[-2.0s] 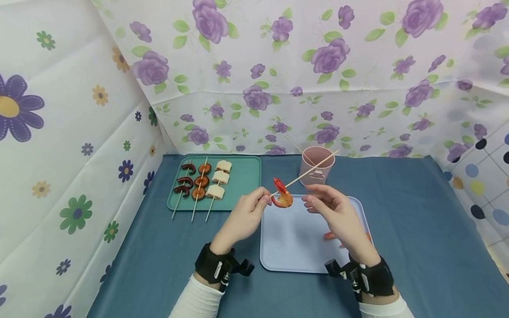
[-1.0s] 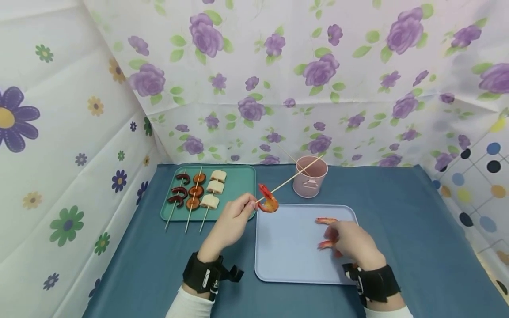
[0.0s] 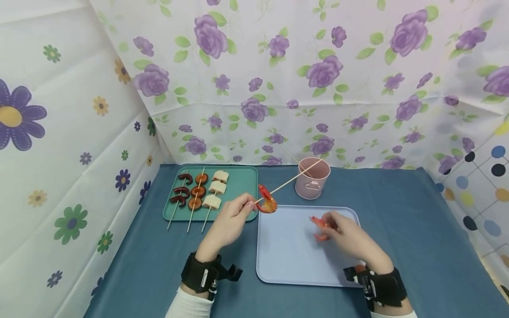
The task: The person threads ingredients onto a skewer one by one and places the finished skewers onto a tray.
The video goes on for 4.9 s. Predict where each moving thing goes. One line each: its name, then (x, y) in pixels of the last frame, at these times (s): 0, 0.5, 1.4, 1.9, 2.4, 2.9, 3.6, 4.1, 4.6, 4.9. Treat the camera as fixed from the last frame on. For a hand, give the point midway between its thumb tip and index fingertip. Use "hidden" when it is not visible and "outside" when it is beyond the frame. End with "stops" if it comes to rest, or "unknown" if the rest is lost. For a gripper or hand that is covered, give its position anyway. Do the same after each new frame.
wooden skewer: (285, 184) (295, 204) (299, 206) (299, 207) (300, 207) (299, 207) (310, 210) (312, 209) (308, 205) (304, 200)
red and yellow shrimp: (268, 204) (276, 218) (277, 220) (277, 223) (277, 222) (277, 221) (287, 224) (289, 224) (283, 220) (279, 216)
orange shrimp: (322, 227) (338, 201) (340, 196) (338, 194) (336, 195) (337, 196) (308, 209) (309, 210) (306, 207) (301, 203)
left hand: (254, 204) (260, 215) (261, 217) (261, 219) (262, 218) (261, 217) (271, 221) (272, 221) (267, 217) (263, 214)
right hand: (317, 224) (335, 194) (338, 191) (338, 191) (336, 193) (336, 197) (306, 211) (308, 210) (316, 205) (326, 203)

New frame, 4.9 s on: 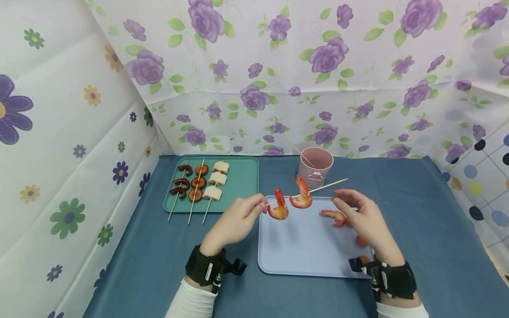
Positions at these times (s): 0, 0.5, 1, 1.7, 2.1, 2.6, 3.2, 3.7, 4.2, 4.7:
orange shrimp: (336, 216) (334, 215) (333, 216) (331, 217) (334, 197) (348, 189) (345, 190) (340, 190) (330, 200) (327, 201)
right hand: (328, 196) (331, 210) (325, 215) (321, 217) (327, 191) (342, 184) (340, 184) (336, 187) (326, 195) (322, 195)

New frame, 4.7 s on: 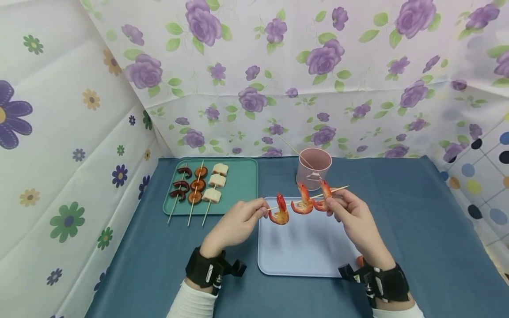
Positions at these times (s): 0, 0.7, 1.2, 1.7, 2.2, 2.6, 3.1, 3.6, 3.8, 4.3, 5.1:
wooden skewer: (307, 199) (307, 202) (304, 201) (299, 194) (251, 169) (227, 184) (230, 188) (234, 193) stops
red and yellow shrimp: (282, 215) (281, 215) (278, 214) (274, 210) (244, 186) (232, 190) (235, 194) (240, 197) (238, 200) stops
orange shrimp: (305, 204) (304, 205) (301, 203) (298, 198) (257, 168) (233, 175) (236, 180) (239, 184) stops
orange shrimp: (325, 201) (324, 201) (323, 200) (319, 195) (271, 157) (238, 166) (239, 171) stops
left hand: (266, 211) (265, 212) (262, 210) (258, 205) (231, 190) (222, 194) (226, 197) (231, 203) (230, 205) (226, 201) (224, 208)
right hand: (320, 195) (320, 197) (317, 199) (318, 195) (322, 192) (322, 192) (320, 193) (317, 197) (315, 199) (312, 202) (322, 197)

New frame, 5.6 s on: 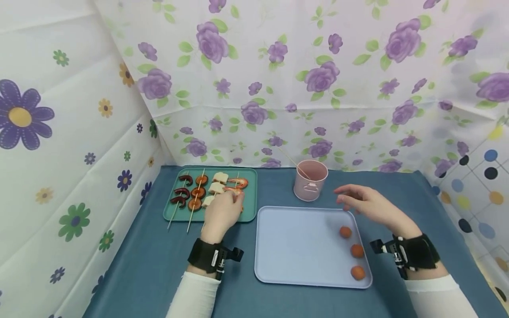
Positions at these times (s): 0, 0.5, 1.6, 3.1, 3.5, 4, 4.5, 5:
wooden skewer: (298, 167) (298, 167) hidden (315, 159) (315, 159) (315, 159) (314, 157) (322, 159)
left hand: (238, 201) (269, 189) (294, 166) (296, 167) (296, 167) (295, 166) stops
right hand: (331, 195) (324, 175) (289, 154) (313, 149) (313, 150) (312, 149) (310, 150) (318, 151)

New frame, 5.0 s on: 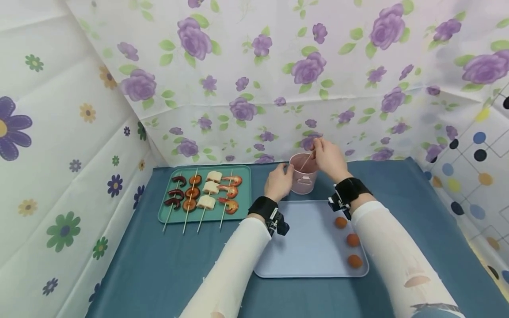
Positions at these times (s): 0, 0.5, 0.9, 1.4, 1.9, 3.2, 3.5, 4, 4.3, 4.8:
wooden skewer: (313, 152) (325, 152) (325, 176) (301, 191) (288, 191) (278, 190) stops
orange meatball: (355, 261) (355, 261) (355, 261) hidden hidden (353, 260) (354, 260) (353, 260) (340, 228) (313, 187)
left hand: (285, 164) (272, 167) (264, 183) (272, 205) (263, 208) (254, 207) (254, 207) (256, 208) (255, 206) (248, 206)
right hand: (310, 145) (332, 140) (338, 164) (305, 181) (298, 184) (348, 261) (348, 261) (344, 259) (329, 224) (307, 184)

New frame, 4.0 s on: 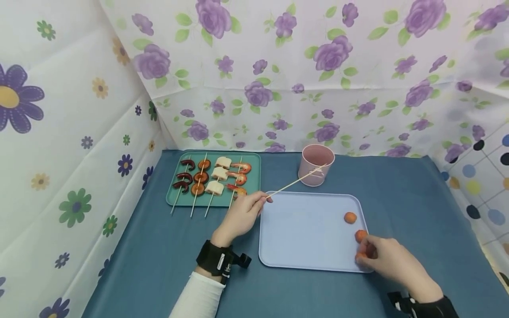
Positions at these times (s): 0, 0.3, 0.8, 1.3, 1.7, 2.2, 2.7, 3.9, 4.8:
wooden skewer: (291, 184) (291, 183) (291, 181) (294, 189) (294, 192) (295, 194) (297, 197) (307, 200) (311, 187)
orange meatball: (362, 257) (352, 224) (327, 181) (332, 178) (332, 180) (336, 181) (336, 185) (343, 180) (288, 201)
left hand: (266, 199) (266, 197) (259, 196) (260, 201) (260, 203) (262, 205) (267, 207) (280, 214) (277, 210)
right hand: (352, 255) (340, 220) (321, 177) (326, 173) (326, 173) (327, 179) (326, 185) (331, 180) (277, 200)

